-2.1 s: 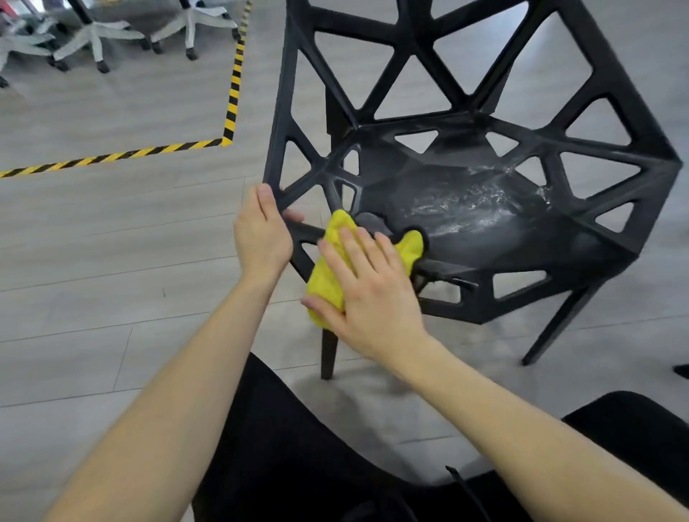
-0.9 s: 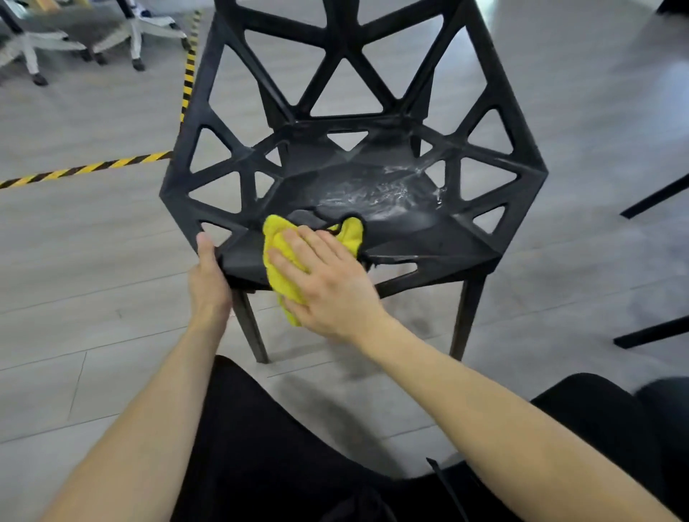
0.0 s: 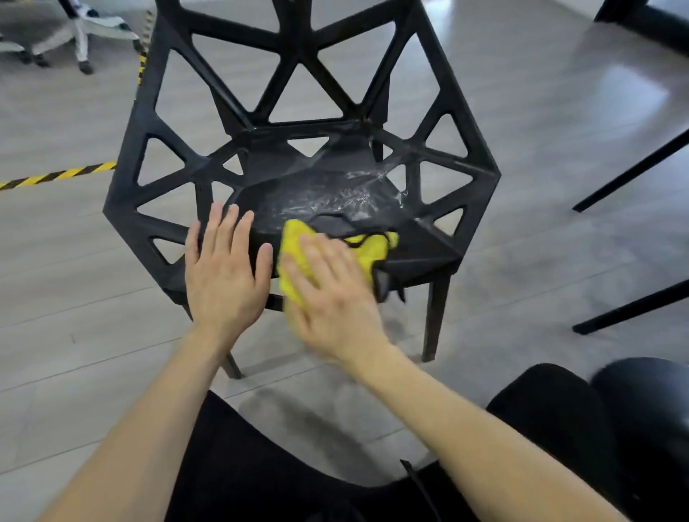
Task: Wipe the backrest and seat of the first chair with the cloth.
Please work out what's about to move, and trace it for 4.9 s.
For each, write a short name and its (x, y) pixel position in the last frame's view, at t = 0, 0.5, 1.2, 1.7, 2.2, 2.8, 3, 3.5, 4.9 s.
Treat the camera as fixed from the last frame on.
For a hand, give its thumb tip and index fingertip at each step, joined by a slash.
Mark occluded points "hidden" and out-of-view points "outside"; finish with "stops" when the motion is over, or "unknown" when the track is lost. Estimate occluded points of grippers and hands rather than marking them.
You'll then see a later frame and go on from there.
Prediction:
yellow cleaning cloth: (328, 262) (323, 267) (377, 218) (302, 238) (271, 245) (278, 218) (275, 205) (273, 185) (251, 186)
left hand: (258, 240)/(240, 212) (260, 242)/(242, 212) (206, 204)/(192, 195) (193, 213)/(182, 244) (162, 193)/(178, 199) (132, 175)/(148, 187) (133, 177)/(147, 196) (161, 182)/(156, 185) (141, 155)/(123, 129)
right hand: (295, 289)/(293, 249) (298, 287)/(296, 253) (357, 213)/(354, 201) (279, 238)/(274, 215) (246, 249)/(237, 216) (256, 214)/(269, 192) (244, 200)/(267, 179) (252, 189)/(256, 161) (228, 192)/(239, 175)

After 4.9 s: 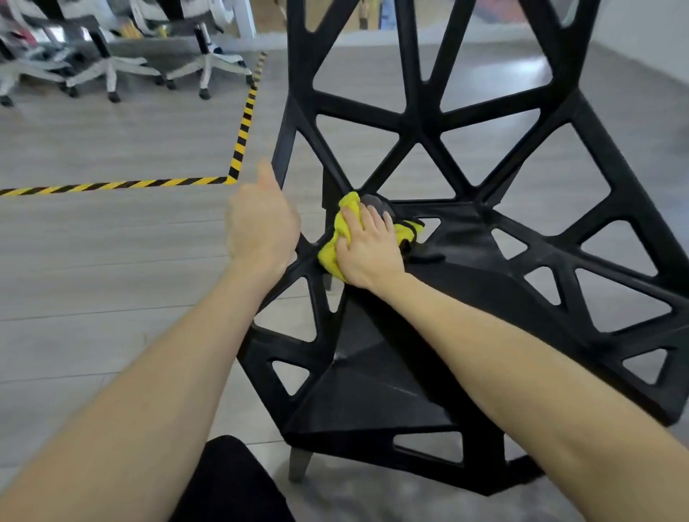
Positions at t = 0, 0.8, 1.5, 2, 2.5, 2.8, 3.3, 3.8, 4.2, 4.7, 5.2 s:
yellow cleaning cloth: (361, 237) (471, 228) (413, 330) (464, 266) (461, 234) (506, 272) (534, 291) (531, 283) (578, 327) outside outside
left hand: (273, 195)/(263, 169) (271, 198)/(259, 183) (361, 270)/(339, 248) (357, 264)/(339, 254) (363, 265)/(339, 261) (365, 277)/(338, 279) (418, 283)/(395, 248) (446, 271)/(434, 246) (449, 272)/(435, 246) (457, 272)/(434, 256) (471, 273)/(447, 250)
right hand: (342, 241)/(348, 222) (460, 233)/(455, 213) (420, 340)/(396, 304) (460, 269)/(448, 248) (450, 241)/(460, 220) (494, 277)/(499, 248) (520, 294)/(522, 265) (518, 286)/(528, 261) (569, 327)/(577, 294) (684, 390)/(674, 350) outside

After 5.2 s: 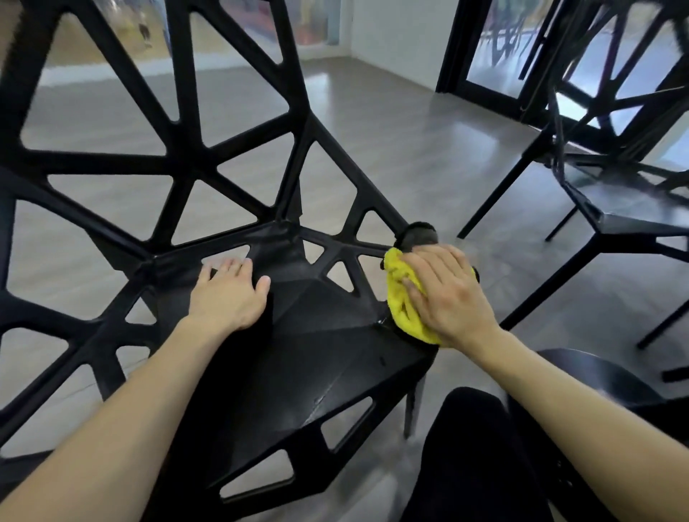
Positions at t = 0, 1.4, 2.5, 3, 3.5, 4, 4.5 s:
yellow cleaning cloth: (418, 291) (386, 222) (314, 141) (228, 202) (238, 228) (281, 206) (311, 161)
left hand: (263, 274)/(245, 261) (347, 288)/(345, 291) (142, 212)/(127, 162) (145, 223)/(130, 160) (145, 225)/(132, 160) (154, 224)/(128, 152) (143, 230)/(129, 163)
right hand: (412, 270)/(414, 251) (379, 201)/(397, 198) (302, 129)/(290, 117) (235, 205)/(213, 182) (239, 223)/(220, 209) (290, 187)/(268, 170) (330, 149)/(322, 134)

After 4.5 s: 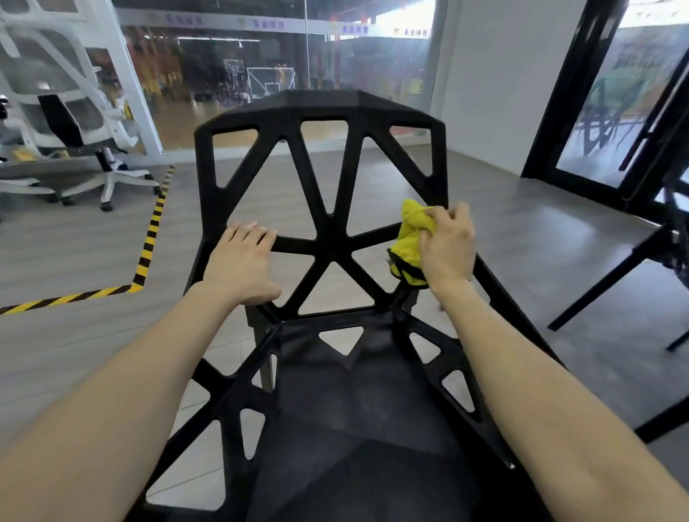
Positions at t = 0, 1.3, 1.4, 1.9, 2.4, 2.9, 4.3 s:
yellow cleaning cloth: (413, 242) (324, 277) (334, 275) (314, 280) (308, 278) (310, 282) (364, 386)
left hand: (271, 286)/(271, 232) (278, 241)/(268, 233) (267, 228)/(258, 220) (248, 213)/(223, 227) (223, 229)/(213, 240) (200, 280)/(213, 273) (304, 358)/(290, 354)
right hand: (433, 234)/(426, 221) (354, 242)/(343, 232) (355, 266)/(353, 250) (385, 267)/(398, 264) (399, 232)/(405, 240) (418, 230)/(413, 222) (386, 368)/(367, 366)

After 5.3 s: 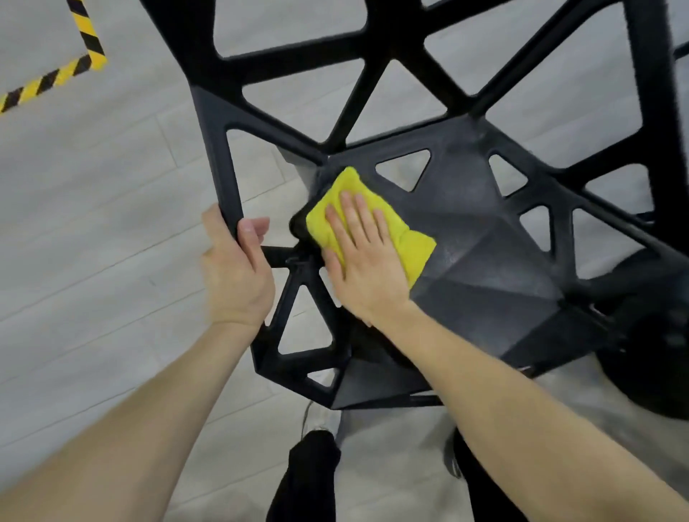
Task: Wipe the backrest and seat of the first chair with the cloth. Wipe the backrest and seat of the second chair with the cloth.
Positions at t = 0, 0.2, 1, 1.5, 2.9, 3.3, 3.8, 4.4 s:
yellow cleaning cloth: (368, 231) (426, 294) (407, 355) (485, 375) (349, 410) outside outside hidden
black lattice chair: (431, 205) (426, 205) (419, 200) (429, 209) (442, 212) (541, 194) (575, 239) (575, 239)
left hand: (240, 217)/(232, 211) (242, 215)/(237, 208) (234, 220)/(247, 222) (257, 260)/(268, 268) outside/(233, 1) (462, 176)/(513, 287) (686, 494)/(495, 459) unknown
right hand: (329, 245)/(337, 202) (392, 309)/(390, 266) (364, 363)/(383, 323) (435, 382)/(468, 347) (386, 414)/(381, 403) outside outside unknown

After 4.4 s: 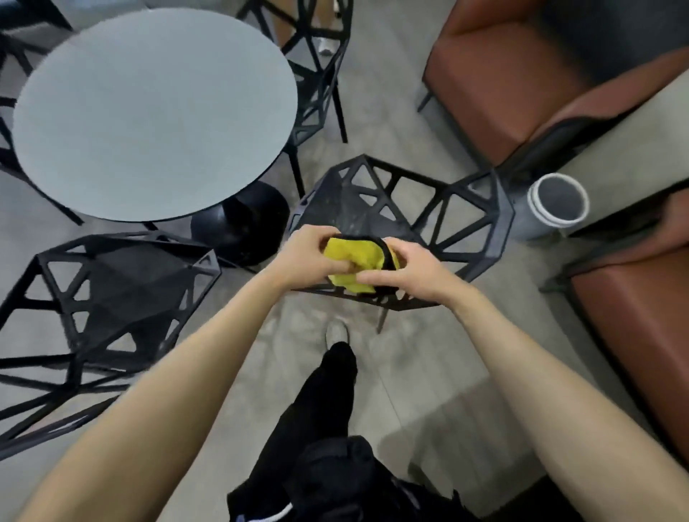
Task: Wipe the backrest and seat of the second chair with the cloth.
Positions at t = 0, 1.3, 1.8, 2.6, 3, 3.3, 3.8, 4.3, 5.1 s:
yellow cleaning cloth: (361, 264) (465, 273) (466, 269) (480, 196) (475, 193) (489, 228) (448, 153) (482, 215) (463, 203)
left hand: (353, 268)/(339, 260) (428, 270)/(426, 272) (427, 269)/(423, 270) (436, 269)/(425, 283) (454, 240)/(451, 255) (453, 251)/(457, 261) (453, 248)/(454, 257) (461, 247)/(458, 249) (465, 249)/(460, 250)
right hand: (360, 278)/(365, 257) (477, 282)/(474, 263) (476, 277)/(464, 272) (495, 202)/(473, 196) (491, 192)/(474, 190) (498, 225)/(483, 235) (449, 154)/(438, 147) (487, 199)/(485, 218) (471, 202)/(459, 213)

